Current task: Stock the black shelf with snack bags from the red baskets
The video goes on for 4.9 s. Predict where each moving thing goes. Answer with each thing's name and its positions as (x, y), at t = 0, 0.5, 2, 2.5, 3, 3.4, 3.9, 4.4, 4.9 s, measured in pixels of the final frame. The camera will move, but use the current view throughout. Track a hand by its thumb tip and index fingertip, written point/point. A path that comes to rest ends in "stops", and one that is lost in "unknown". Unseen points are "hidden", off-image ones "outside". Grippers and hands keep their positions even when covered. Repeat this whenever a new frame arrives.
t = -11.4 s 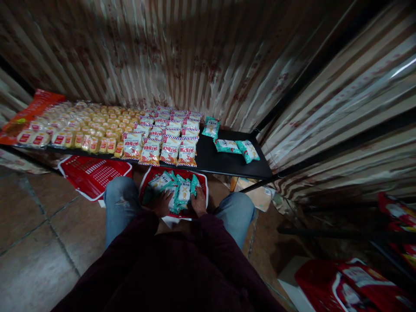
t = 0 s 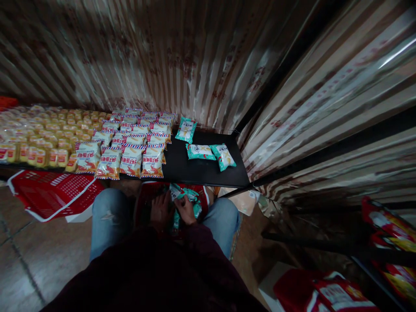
teal snack bag: (178, 198) (174, 204) (174, 205) (172, 204) (173, 204) (175, 202) (175, 201) (179, 197) (179, 195)
left hand: (173, 205)/(170, 193) (172, 197)/(171, 194) (165, 195)/(167, 195) (178, 202)/(173, 194) stops
right hand: (176, 199)/(178, 201) (180, 195)/(178, 198) (183, 195)/(181, 203) (182, 195)/(178, 198) (183, 197)/(180, 198) (185, 199)/(182, 197) (186, 199)/(183, 197) (178, 203)/(181, 193) (183, 201)/(184, 191)

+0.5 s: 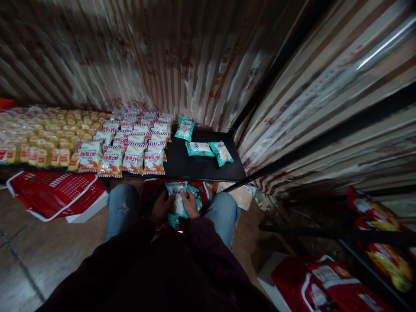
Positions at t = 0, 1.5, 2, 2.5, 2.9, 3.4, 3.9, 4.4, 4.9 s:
teal snack bag: (177, 198) (177, 200) (175, 199) (176, 199) (177, 197) (178, 196) (182, 192) (182, 190) (181, 184)
left hand: (175, 192)/(173, 190) (168, 191)/(169, 191) (181, 196)/(176, 190) (176, 195)/(177, 191) (176, 196)/(176, 193) (176, 195)/(174, 192) (178, 196)/(177, 190) (178, 197)/(174, 186) (179, 187)/(174, 180)
right hand: (182, 190)/(180, 193) (185, 190)/(183, 197) (184, 190)/(180, 193) (185, 192)/(182, 194) (188, 193)/(184, 193) (188, 194)/(185, 192) (181, 197)/(183, 188) (185, 195)/(186, 186) (186, 185)/(184, 180)

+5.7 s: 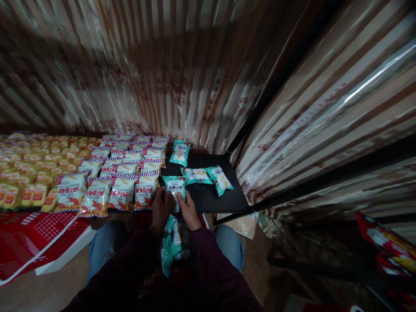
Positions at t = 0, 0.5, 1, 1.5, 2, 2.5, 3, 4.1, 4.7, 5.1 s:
teal snack bag: (174, 190) (174, 179) (185, 177) (182, 169) (180, 161) (180, 160) (179, 160) (176, 159) stops
teal snack bag: (197, 176) (197, 176) (210, 176) stops
teal snack bag: (220, 180) (220, 180) (231, 179) stops
left hand: (168, 192)/(166, 188) (167, 183)/(165, 175) (178, 180)/(176, 174) (176, 173)/(174, 166) (176, 167)/(174, 159) (177, 161)/(172, 157) (178, 160)/(172, 157) (176, 162)/(172, 157) (175, 165)/(174, 159) (176, 167)/(176, 160)
right hand: (179, 194)/(177, 188) (176, 180)/(180, 173) (186, 179)/(194, 174) (186, 168)/(190, 165) (185, 162)/(188, 159) (185, 158)/(191, 156) (183, 156)/(189, 152) (181, 156)/(186, 152) (178, 158)/(182, 153) (180, 158)/(183, 153)

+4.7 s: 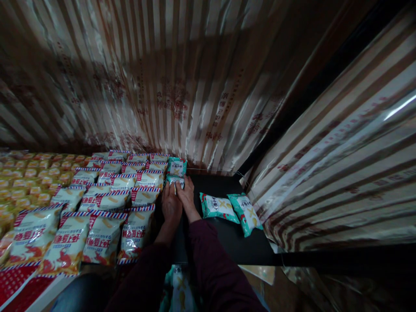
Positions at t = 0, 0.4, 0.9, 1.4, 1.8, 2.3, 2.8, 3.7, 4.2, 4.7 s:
teal snack bag: (175, 185) (175, 185) (174, 187) (174, 187) (174, 188) (175, 192) (172, 198) stops
teal snack bag: hidden hidden hidden hidden (175, 292) (175, 292) (175, 292) (177, 274) (177, 272) (173, 283)
left hand: (174, 192)/(173, 183) (175, 195)/(175, 185) (175, 198)/(174, 188) (176, 198)/(176, 187) (178, 206)/(176, 194) (177, 215)/(177, 203) (180, 256)/(182, 237) (164, 310)/(168, 287) (172, 311)/(172, 287) (168, 305)/(161, 292)
right hand: (178, 182)/(183, 175) (180, 184)/(184, 176) (187, 185)/(185, 180) (187, 183)/(186, 178) (186, 194)/(183, 188) (182, 204)/(181, 196) (182, 241)/(179, 229) (185, 285)/(187, 268) (180, 289)/(186, 267) outside/(181, 285)

